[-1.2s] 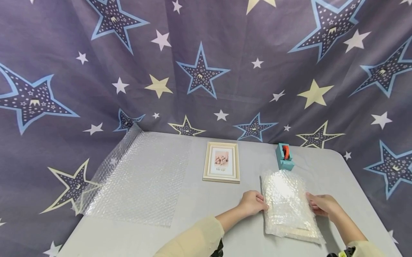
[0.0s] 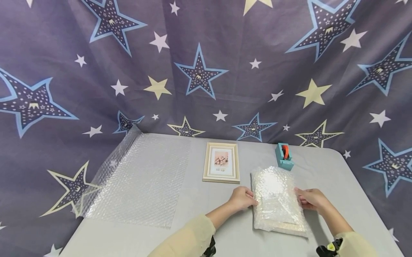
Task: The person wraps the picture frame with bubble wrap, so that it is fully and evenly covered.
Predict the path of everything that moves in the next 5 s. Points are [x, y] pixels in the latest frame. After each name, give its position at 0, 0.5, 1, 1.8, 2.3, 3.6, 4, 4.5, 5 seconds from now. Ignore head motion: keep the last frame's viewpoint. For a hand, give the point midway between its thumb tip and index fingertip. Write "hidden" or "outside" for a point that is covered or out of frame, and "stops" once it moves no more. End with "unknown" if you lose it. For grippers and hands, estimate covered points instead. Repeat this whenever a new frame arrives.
left hand: [251, 200] [250, 200] [249, 200] [247, 200] [247, 201] [213, 181] [163, 167] [122, 165] [102, 172]
right hand: [295, 190] [292, 191] [292, 190] [290, 191] [289, 191] [283, 173] [247, 161] [209, 165] [190, 167]

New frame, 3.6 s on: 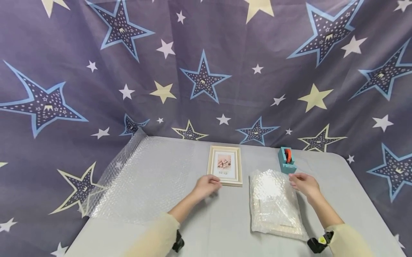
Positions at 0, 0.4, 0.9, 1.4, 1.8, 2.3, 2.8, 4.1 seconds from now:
clear bubble wrap sheet: [141, 179] [141, 179] [141, 179] [143, 178] [146, 179] [149, 180] [151, 181] [158, 177]
left hand: [216, 183] [168, 169] [128, 166] [108, 173] [108, 174] [111, 174] [115, 168] [126, 153]
right hand: [286, 176] [250, 164] [213, 168] [194, 169] [185, 173] [181, 175] [186, 175] [190, 190]

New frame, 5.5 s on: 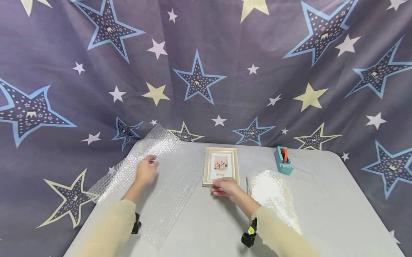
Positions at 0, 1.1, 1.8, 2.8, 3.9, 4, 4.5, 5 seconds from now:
cream picture frame with flower print: [221, 166] [222, 167] [227, 168] [229, 162] [195, 161] [191, 162] [168, 169] [157, 175]
left hand: [153, 159] [203, 175] [206, 173] [206, 166] [172, 167] [167, 167] [146, 177] [134, 186]
right hand: [209, 183] [233, 169] [239, 169] [243, 169] [208, 168] [204, 168] [183, 175] [170, 183]

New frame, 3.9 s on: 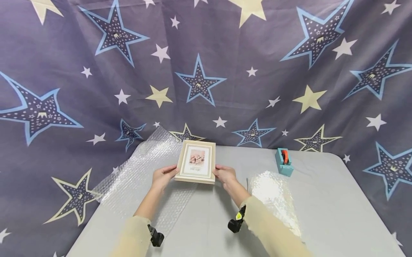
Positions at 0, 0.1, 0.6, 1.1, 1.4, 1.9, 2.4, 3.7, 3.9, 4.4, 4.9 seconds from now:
cream picture frame with flower print: [196, 161] [192, 162] [170, 169] [159, 175] [162, 177] [172, 175] [170, 176] stops
clear bubble wrap sheet: [151, 182] [151, 182] [151, 182] [151, 182] [151, 182] [165, 179] stops
left hand: [174, 167] [169, 167] [148, 177] [136, 185] [140, 187] [150, 185] stops
right hand: [209, 168] [205, 169] [184, 175] [172, 182] [175, 183] [184, 181] stops

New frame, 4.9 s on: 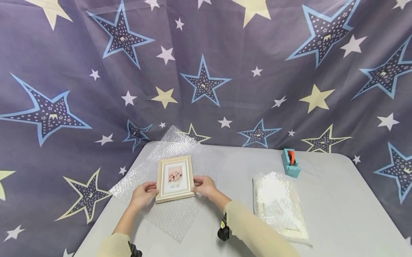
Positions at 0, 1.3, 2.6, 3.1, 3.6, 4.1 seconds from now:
cream picture frame with flower print: [175, 178] [175, 177] [175, 177] [175, 177] [179, 178] [185, 180]
clear bubble wrap sheet: [169, 181] [170, 181] [171, 176] [170, 175] [174, 176] [181, 177]
left hand: [153, 186] [156, 187] [155, 182] [156, 182] [160, 186] [167, 189]
right hand: [189, 183] [193, 207] [190, 190] [191, 185] [196, 188] [202, 189]

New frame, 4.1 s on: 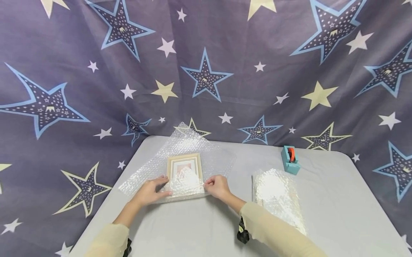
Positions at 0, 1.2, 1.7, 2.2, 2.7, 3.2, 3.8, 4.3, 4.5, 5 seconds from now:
left hand: [167, 185] [166, 185] [166, 184] [166, 183] [165, 154] [162, 142] [168, 146] [171, 142] [170, 143] [175, 150]
right hand: [202, 185] [192, 184] stops

